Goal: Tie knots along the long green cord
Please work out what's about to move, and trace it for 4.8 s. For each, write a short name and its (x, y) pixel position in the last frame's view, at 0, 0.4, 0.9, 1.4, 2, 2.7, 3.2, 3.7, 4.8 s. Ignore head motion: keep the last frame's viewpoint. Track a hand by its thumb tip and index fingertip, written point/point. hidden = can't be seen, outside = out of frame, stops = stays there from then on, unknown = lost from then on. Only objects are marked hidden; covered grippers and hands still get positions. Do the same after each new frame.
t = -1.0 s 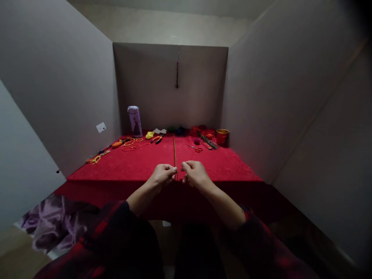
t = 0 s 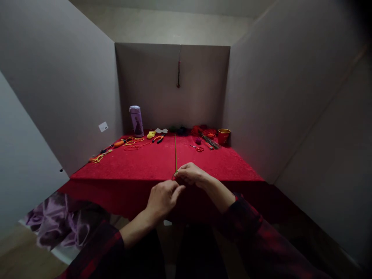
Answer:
left hand: (180, 185)/(179, 191) (178, 171)/(177, 177) (183, 169)/(180, 176) (181, 169)/(177, 176) (180, 192)/(180, 195) (180, 172)/(177, 177) (182, 168)/(177, 175) (174, 174)/(175, 178) (179, 174)/(178, 179)
right hand: (176, 175)/(181, 177) (178, 174)/(183, 176) (180, 197)/(182, 205) (176, 166)/(179, 177) (174, 174)/(180, 177) (183, 175)/(187, 179) (187, 173)/(185, 181) (175, 172)/(180, 177) (181, 176)/(184, 179)

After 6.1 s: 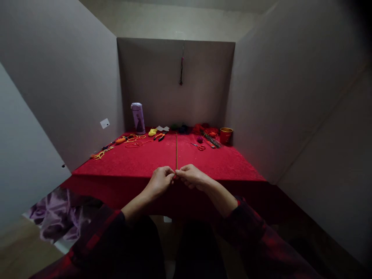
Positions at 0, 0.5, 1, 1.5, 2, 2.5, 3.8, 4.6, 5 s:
left hand: (175, 175)/(175, 178) (181, 186)/(180, 191) (182, 172)/(181, 177) (184, 170)/(180, 176) (181, 171)/(178, 177) (178, 193)/(179, 197) (183, 168)/(177, 175) (173, 185)/(175, 189) (178, 171)/(179, 175)
right hand: (176, 172)/(180, 178) (178, 175)/(183, 177) (185, 175)/(189, 179) (188, 183)/(189, 191) (177, 168)/(181, 177) (177, 175)/(182, 178) (188, 171)/(188, 182) (173, 173)/(177, 180) (179, 176)/(181, 179)

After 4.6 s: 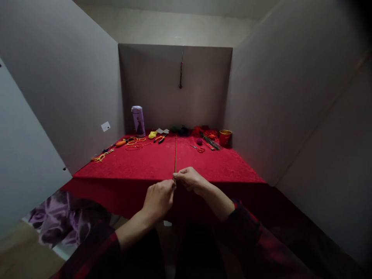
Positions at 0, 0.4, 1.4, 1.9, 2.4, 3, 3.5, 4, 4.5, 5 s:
left hand: (173, 187)/(175, 191) (178, 173)/(179, 177) (183, 174)/(179, 178) (173, 178)/(174, 182) (175, 174)/(177, 176) (182, 177)/(178, 181) (182, 172)/(176, 180) (176, 176)/(176, 180) (179, 193)/(178, 198) (181, 174)/(179, 182)
right hand: (173, 175)/(177, 182) (179, 179)/(181, 181) (186, 170)/(183, 178) (174, 175)/(178, 182) (178, 179)/(182, 182) (182, 181)/(185, 188) (185, 182)/(188, 191) (174, 173)/(180, 181) (175, 177)/(177, 182) (180, 177)/(182, 182)

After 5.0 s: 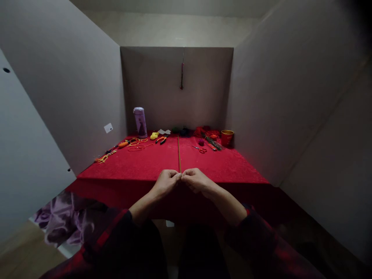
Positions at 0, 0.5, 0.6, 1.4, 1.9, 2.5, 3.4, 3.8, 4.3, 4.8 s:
left hand: (184, 174)/(181, 182) (184, 175)/(182, 181) (184, 174)/(182, 181) (177, 180)/(177, 183) (177, 179)/(178, 182) (186, 180)/(182, 183) (182, 179)/(179, 184) (179, 192)/(180, 197) (184, 176)/(183, 183) (186, 178)/(183, 186)
right hand: (182, 178)/(184, 183) (181, 195)/(181, 200) (181, 207)/(182, 214) (177, 177)/(181, 184) (181, 180)/(183, 182) (187, 182)/(188, 188) (178, 176)/(185, 183) (178, 179)/(181, 184) (184, 181)/(186, 184) (185, 203)/(188, 213)

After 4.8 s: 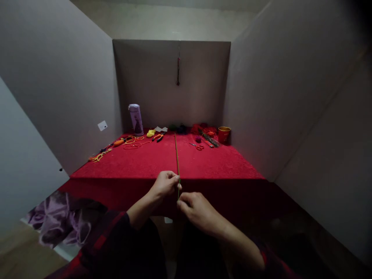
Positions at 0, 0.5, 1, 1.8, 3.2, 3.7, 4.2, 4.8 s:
left hand: (182, 176)/(179, 184) (181, 173)/(177, 180) (172, 180)/(174, 183) (183, 178)/(180, 184) (175, 196)/(178, 199) (183, 177)/(181, 186) (178, 184)/(178, 185) (183, 181)/(180, 185)
right hand: (182, 201)/(184, 210) (183, 173)/(179, 180) (174, 176)/(177, 183) (182, 181)/(184, 186) (175, 179)/(177, 186) (179, 182)/(180, 187) (183, 185)/(186, 188) (185, 192)/(185, 200)

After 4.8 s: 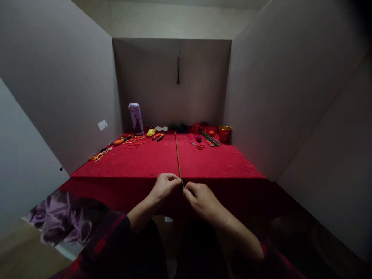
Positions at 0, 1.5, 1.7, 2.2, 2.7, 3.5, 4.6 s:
left hand: (183, 181)/(181, 185) (177, 180)/(179, 182) (183, 181)/(182, 188) (183, 181)/(181, 185) (181, 181)/(176, 188) (174, 183)/(178, 185) (181, 183)/(177, 189)
right hand: (185, 191)/(185, 199) (180, 185)/(184, 187) (182, 185)/(184, 188) (184, 207)/(183, 217) (178, 176)/(178, 188) (178, 188)/(181, 190) (183, 182)/(179, 191)

